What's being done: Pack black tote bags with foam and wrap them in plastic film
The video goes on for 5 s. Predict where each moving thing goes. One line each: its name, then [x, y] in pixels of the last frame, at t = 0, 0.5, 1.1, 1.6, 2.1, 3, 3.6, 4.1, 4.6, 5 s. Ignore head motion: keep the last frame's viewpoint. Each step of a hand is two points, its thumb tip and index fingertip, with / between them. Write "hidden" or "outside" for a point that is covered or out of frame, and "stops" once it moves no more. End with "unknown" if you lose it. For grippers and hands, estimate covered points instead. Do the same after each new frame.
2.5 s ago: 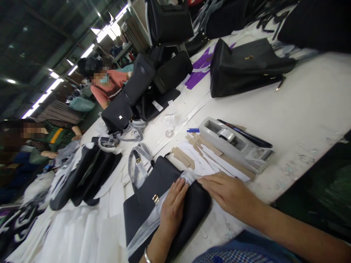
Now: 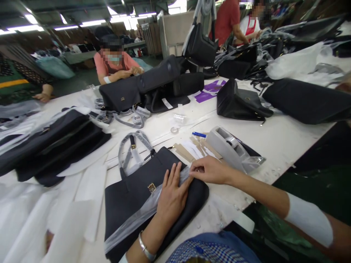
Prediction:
clear plastic film strip: [151, 205] [150, 205] [154, 203] [154, 202] [153, 204] [154, 204] [152, 210] [150, 212] [152, 205] [152, 205]
left hand: [182, 187]/[194, 174] [184, 188]/[192, 178] [183, 187]/[192, 177] [183, 187]/[192, 177] [182, 187]/[192, 177] [184, 189]/[193, 180] [184, 202]/[191, 200] [186, 196]/[193, 192] [187, 195]/[195, 190] [188, 195]/[196, 190]
right hand: [191, 174]/[192, 176] [187, 170]/[191, 169] [193, 166]/[196, 166] [197, 169]/[194, 169] [198, 166]/[193, 165] [194, 176]/[193, 165] [202, 192]/[199, 179] [212, 192]/[205, 186] [252, 155]/[249, 157] [284, 152]/[274, 155]

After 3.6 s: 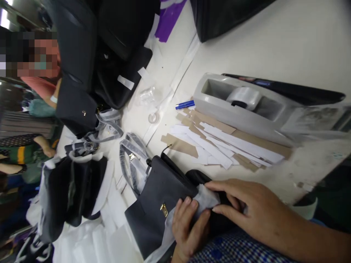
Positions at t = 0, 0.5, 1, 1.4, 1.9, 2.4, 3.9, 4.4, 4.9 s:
black tote bag with gold clasp: [167, 212] [171, 210] [174, 223] stops
clear plastic film strip: [171, 226] [172, 223] [170, 236] stops
left hand: [200, 215]/[206, 214] [199, 209]/[207, 202] [199, 209]/[207, 203] [199, 212]/[207, 205] [200, 213]/[207, 205] [204, 223]/[210, 215] [203, 221]/[209, 209] [201, 220]/[201, 209] [200, 227]/[202, 216]
right hand: [217, 205]/[206, 186] [231, 205]/[218, 197] [314, 118]/[299, 116] unknown

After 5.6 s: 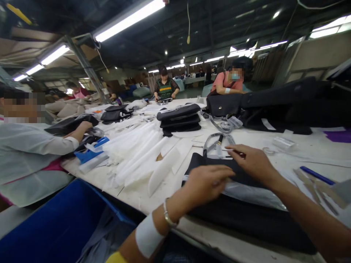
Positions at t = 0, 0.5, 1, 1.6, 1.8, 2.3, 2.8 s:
white foam strip: [163, 171] [174, 144] [221, 146] [247, 146] [231, 146] [209, 138] [189, 145]
left hand: [224, 179]/[230, 173] [175, 146]/[171, 138] [208, 155]/[205, 148] [191, 179]/[188, 168] [192, 167]/[198, 163] [181, 166]/[180, 160] [185, 157]/[184, 159]
right hand: [231, 152]/[226, 149] [220, 164]/[216, 160] [225, 164]/[220, 160] [224, 161]/[224, 161] [211, 166]/[210, 168] [201, 151]/[202, 153] [191, 153]/[187, 151]

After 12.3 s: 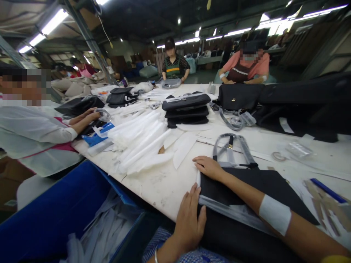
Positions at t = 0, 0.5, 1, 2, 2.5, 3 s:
black tote bag with gold clasp: [250, 212] [238, 196] [241, 188] [252, 186] [262, 184] [230, 202]
white foam strip: [198, 183] [202, 175] hidden hidden hidden hidden
white foam strip: [184, 148] [182, 147] [204, 148] [283, 153] [303, 173] [291, 175]
left hand: [201, 208]/[200, 189] [185, 156]/[183, 150] unknown
right hand: [195, 164]/[194, 166] [222, 173]/[216, 167] [288, 210]/[279, 198] [286, 217]/[288, 208] unknown

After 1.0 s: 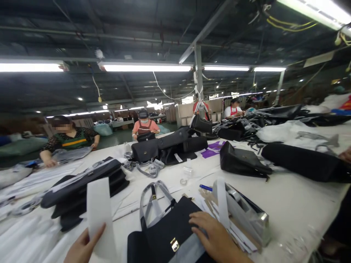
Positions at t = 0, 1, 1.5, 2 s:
black tote bag with gold clasp: [173, 241] [181, 226] [180, 220] outside
white foam strip: [129, 222] [179, 181] [190, 189] [190, 194]
right hand: [193, 231]/[188, 224] [200, 236]/[196, 227] unknown

